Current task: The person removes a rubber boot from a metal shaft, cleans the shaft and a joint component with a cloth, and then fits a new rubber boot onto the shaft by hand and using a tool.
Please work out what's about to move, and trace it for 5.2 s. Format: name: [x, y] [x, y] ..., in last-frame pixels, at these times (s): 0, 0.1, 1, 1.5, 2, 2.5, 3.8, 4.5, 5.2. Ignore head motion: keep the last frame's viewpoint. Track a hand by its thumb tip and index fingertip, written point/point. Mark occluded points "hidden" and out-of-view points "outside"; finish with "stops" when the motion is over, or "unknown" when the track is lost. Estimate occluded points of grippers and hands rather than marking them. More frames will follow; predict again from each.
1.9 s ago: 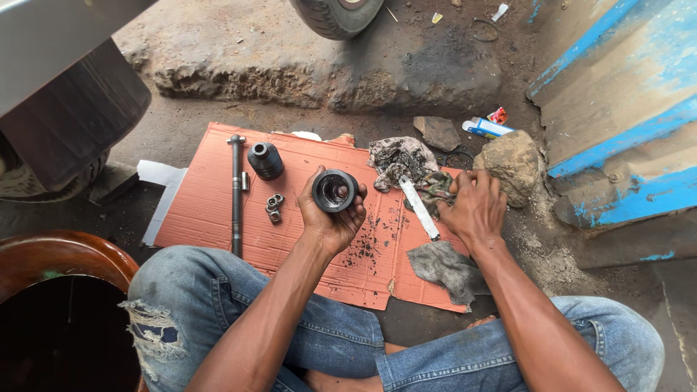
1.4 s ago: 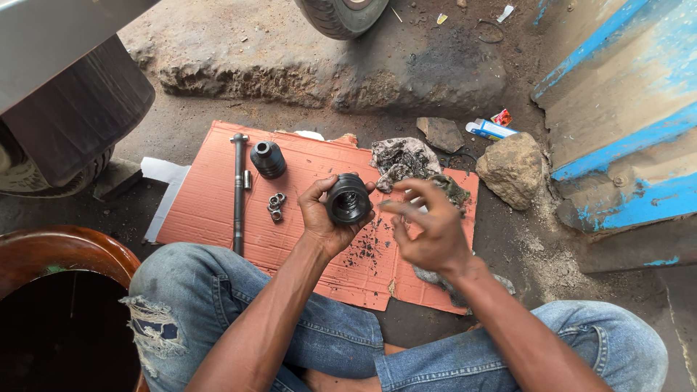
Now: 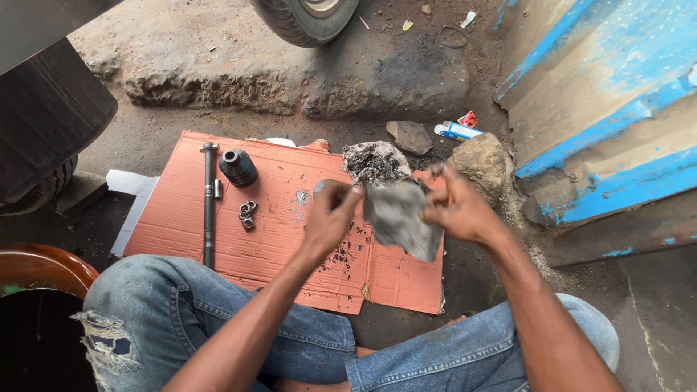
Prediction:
grey cloth: [403, 218] [397, 204] [443, 241] [419, 221] [415, 209] [403, 210] [379, 160] [468, 174] [396, 204]
left hand: [360, 192]/[353, 196] [376, 206]/[381, 202] [410, 220]/[404, 215] [400, 199]/[404, 202] [377, 184]/[383, 192] [357, 168]/[364, 181] [356, 123]/[363, 138] [347, 190]/[325, 177] [324, 179]/[346, 169]
right hand: [423, 216]/[422, 184] [413, 200]/[417, 164] [415, 191]/[412, 177] [425, 174]/[429, 166] [430, 197]/[427, 145] [467, 154]/[459, 122] [409, 212]/[403, 184] [504, 138]/[468, 138] [385, 206]/[375, 191]

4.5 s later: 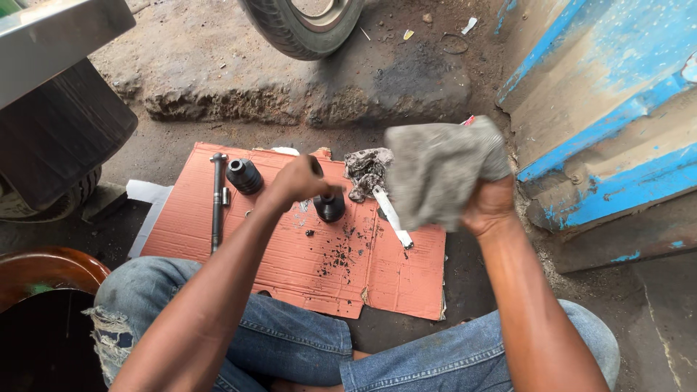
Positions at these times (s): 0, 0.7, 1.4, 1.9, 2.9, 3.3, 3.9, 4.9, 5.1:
black ribbed rubber boot: [329, 204] [326, 188] [353, 176] [374, 163] [362, 174] [345, 169] [328, 194] [355, 197] [350, 192]
grey cloth: [441, 170] [376, 202] [374, 209] [382, 211] [401, 180] [377, 205] [409, 192] [397, 205] [424, 188]
left hand: [341, 192]/[322, 180] [312, 181]/[335, 171] [359, 176]/[355, 148] [388, 172]/[383, 132] [381, 159]/[381, 157] [335, 162]/[347, 139] [315, 170]/[333, 177] [378, 185]/[368, 187] [350, 176]/[352, 178]
right hand: [484, 134]/[450, 136] [371, 205]/[362, 191] [374, 209]/[364, 201] [381, 209]/[371, 193] [382, 210]/[378, 198] [386, 212]/[365, 193] [419, 194]/[417, 164] [406, 181]/[406, 171] [442, 159]/[422, 163]

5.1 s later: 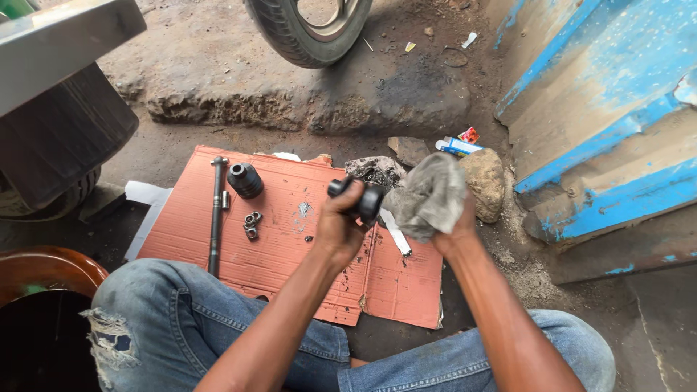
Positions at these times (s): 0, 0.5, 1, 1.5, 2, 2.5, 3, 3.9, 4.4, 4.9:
black ribbed rubber boot: [358, 198] [352, 191] [379, 184] [379, 182] [369, 184] [386, 186] [371, 197] [385, 189] [371, 183] [371, 187]
grey cloth: [429, 196] [374, 205] [397, 220] [383, 218] [393, 187] [404, 209] [394, 214] [412, 185] [396, 213] [392, 186]
left hand: [357, 183]/[359, 184] [357, 175]/[364, 176] [390, 203]/[392, 162] [388, 176]/[390, 161] [360, 148]/[381, 171] [373, 158]/[390, 164] [380, 185]/[384, 181] [390, 154]/[393, 165] [375, 171]/[381, 151] [383, 162]/[383, 158]
right hand: [448, 168]/[428, 172] [380, 239]/[376, 222] [383, 233]/[385, 211] [377, 237]/[369, 208] [366, 244]/[364, 223] [385, 214]/[380, 201] [386, 237]/[381, 217] [378, 218]/[376, 204] [388, 224]/[381, 206] [373, 231]/[370, 209]

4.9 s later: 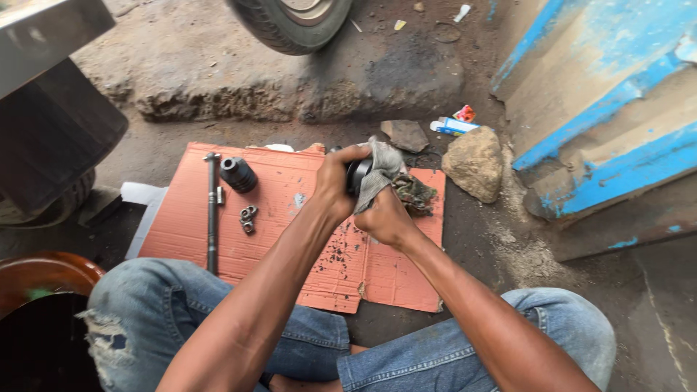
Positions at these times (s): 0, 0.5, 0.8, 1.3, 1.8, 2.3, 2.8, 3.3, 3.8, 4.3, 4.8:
black ribbed rubber boot: [357, 174] [302, 175] [298, 190] [310, 185] [336, 182] [349, 185] [362, 183] [348, 185] [293, 187] [306, 184] [314, 181]
grey cloth: [379, 172] [383, 196] [400, 192] [358, 201] [360, 200] [354, 252] [356, 225] [376, 221] [350, 229] [368, 196] [388, 183]
left hand: [367, 148]/[368, 143] [285, 147]/[297, 149] [275, 158]/[310, 168] [290, 158]/[317, 169] [342, 157]/[345, 168] [369, 181]/[366, 173] [367, 150]/[363, 157] [340, 161]/[355, 164] [269, 163]/[313, 170] [281, 172]/[315, 182] [329, 194]/[313, 166]
right hand: [362, 220]/[358, 198] [392, 215]/[374, 178] [408, 230]/[381, 211] [354, 232]/[347, 216] [354, 213]/[358, 209] [354, 223]/[343, 211] [343, 234]/[347, 198] [381, 209]/[367, 208] [365, 258]/[349, 211] [367, 228]/[375, 209] [383, 209]/[378, 186]

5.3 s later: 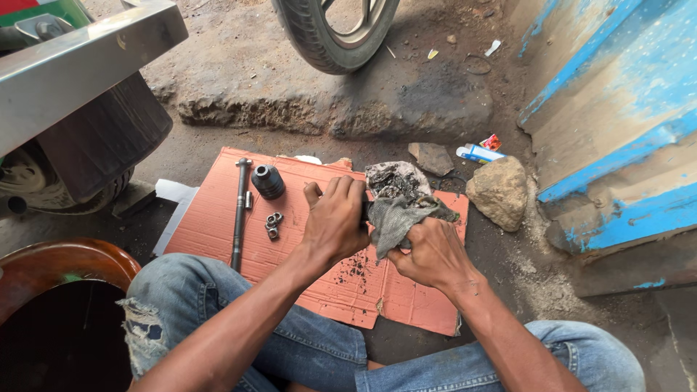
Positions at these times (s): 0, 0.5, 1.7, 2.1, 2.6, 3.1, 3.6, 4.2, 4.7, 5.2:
black ribbed rubber boot: [363, 207] [351, 192] hidden [379, 211] [347, 198] [344, 194] [367, 202] [375, 195] [378, 186] [410, 168]
grey cloth: [396, 221] [392, 244] [428, 197] [471, 183] [449, 201] [454, 200] [383, 232] [392, 221] [400, 214] [424, 201]
left hand: [361, 222]/[361, 194] [361, 197]/[368, 177] [401, 237]/[394, 193] [394, 229]/[373, 187] [331, 166]/[356, 183] [330, 168]/[360, 186] [366, 174]/[351, 189] [366, 153]/[361, 169] [373, 157]/[383, 171] [418, 156]/[416, 161]
right hand: [387, 248]/[401, 244] [405, 234]/[380, 219] [402, 204]/[412, 192] [454, 185]/[456, 168] [430, 228]/[435, 188] [454, 201]/[476, 179] [382, 235]/[380, 232] [383, 238]/[381, 220] [397, 232]/[389, 218] [405, 213]/[402, 195]

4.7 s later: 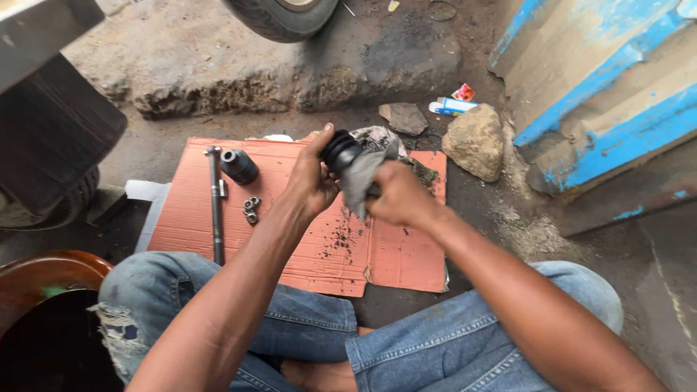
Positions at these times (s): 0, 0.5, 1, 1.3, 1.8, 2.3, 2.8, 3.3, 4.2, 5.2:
black ribbed rubber boot: [342, 154] [366, 128] [361, 139] [355, 158] [287, 162] [288, 180] [299, 187] [350, 209] [368, 188] [422, 137]
grey cloth: [364, 179] [387, 161] [378, 188] [367, 203] [383, 199] [445, 257] [421, 253] stops
long metal shaft: [216, 205] [216, 205] [216, 205] [216, 205] [216, 205] [216, 205] [216, 205] [216, 205] [205, 192] [344, 150]
left hand: [330, 123]/[345, 137] [372, 114]/[373, 121] [361, 134]/[368, 134] [363, 134]/[360, 131] [267, 131]/[282, 135] [281, 151]/[285, 159] [306, 171]/[305, 165] [321, 184]/[309, 164] [194, 175]/[201, 183] [336, 152]/[351, 152]
right hand: [366, 198]/[356, 184] [372, 178]/[366, 159] [356, 202]/[356, 173] [350, 219]/[347, 185] [390, 183]/[369, 191] [425, 229]/[425, 230] [421, 234]/[424, 231] [338, 223]/[353, 169] [356, 199]/[371, 155] [411, 141]/[437, 100]

